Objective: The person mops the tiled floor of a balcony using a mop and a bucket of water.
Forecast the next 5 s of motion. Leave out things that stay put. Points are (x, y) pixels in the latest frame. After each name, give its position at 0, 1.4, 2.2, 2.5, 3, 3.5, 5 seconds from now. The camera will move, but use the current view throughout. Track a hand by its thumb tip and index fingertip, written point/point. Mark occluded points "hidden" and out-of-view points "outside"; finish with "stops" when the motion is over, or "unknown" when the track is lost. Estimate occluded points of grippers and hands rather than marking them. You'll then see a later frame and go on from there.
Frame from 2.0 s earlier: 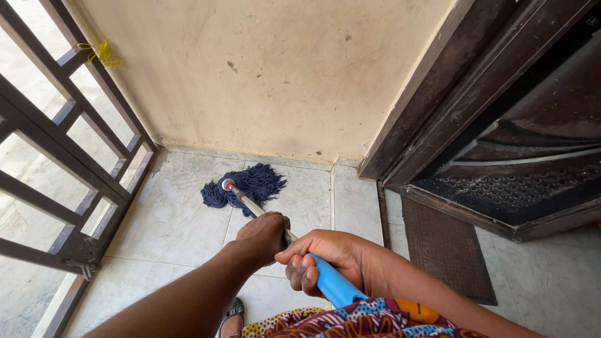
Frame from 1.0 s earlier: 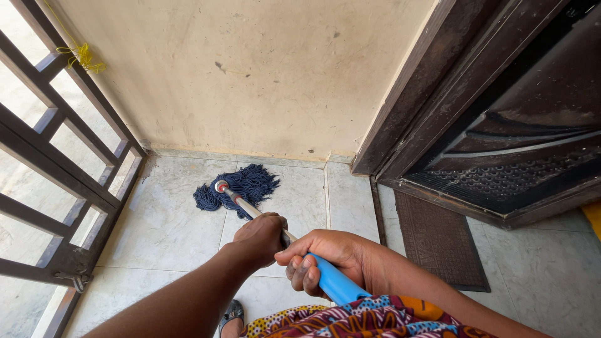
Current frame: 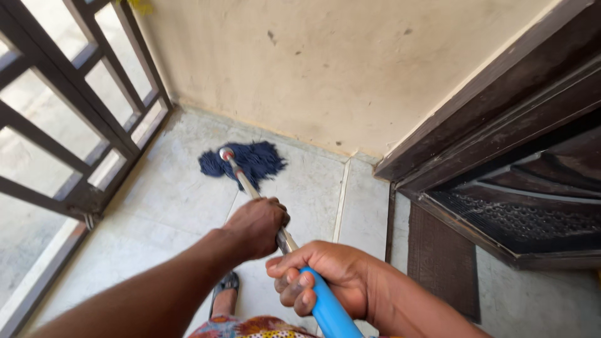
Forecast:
blue string mop with metal pole and blue grip: (252, 192) (376, 317) (216, 333) (88, 337) outside outside outside
left hand: (269, 233)/(273, 231) outside outside outside outside outside outside
right hand: (271, 265)/(278, 266) outside outside outside outside outside outside

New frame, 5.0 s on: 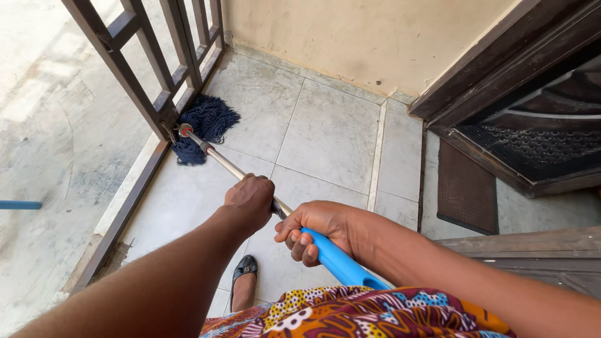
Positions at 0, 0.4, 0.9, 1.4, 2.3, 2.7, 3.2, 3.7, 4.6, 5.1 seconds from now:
blue string mop with metal pole and blue grip: (235, 170) (311, 176) (418, 195) (416, 237) (215, 233) (333, 296) outside outside outside outside
left hand: (268, 205)/(266, 202) (332, 209)/(331, 209) (402, 233)/(415, 221) (391, 279)/(401, 272) (255, 266)/(252, 262) (344, 330)/(348, 323) outside outside outside outside
right hand: (278, 235)/(283, 228) (357, 237)/(367, 241) (431, 248)/(438, 256) (418, 314)/(426, 325) (263, 321)/(264, 314) outside outside outside outside outside

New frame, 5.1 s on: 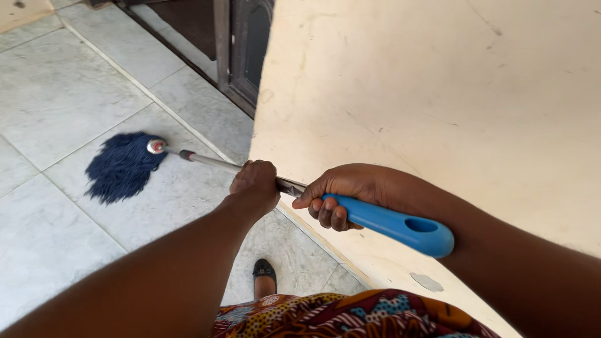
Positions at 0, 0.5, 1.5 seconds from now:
blue string mop with metal pole and blue grip: (225, 165) (196, 187) outside
left hand: (271, 186)/(269, 182) (247, 226)/(243, 220) (46, 213)/(26, 202)
right hand: (295, 204)/(314, 202) (258, 273)/(273, 263) outside/(0, 228)

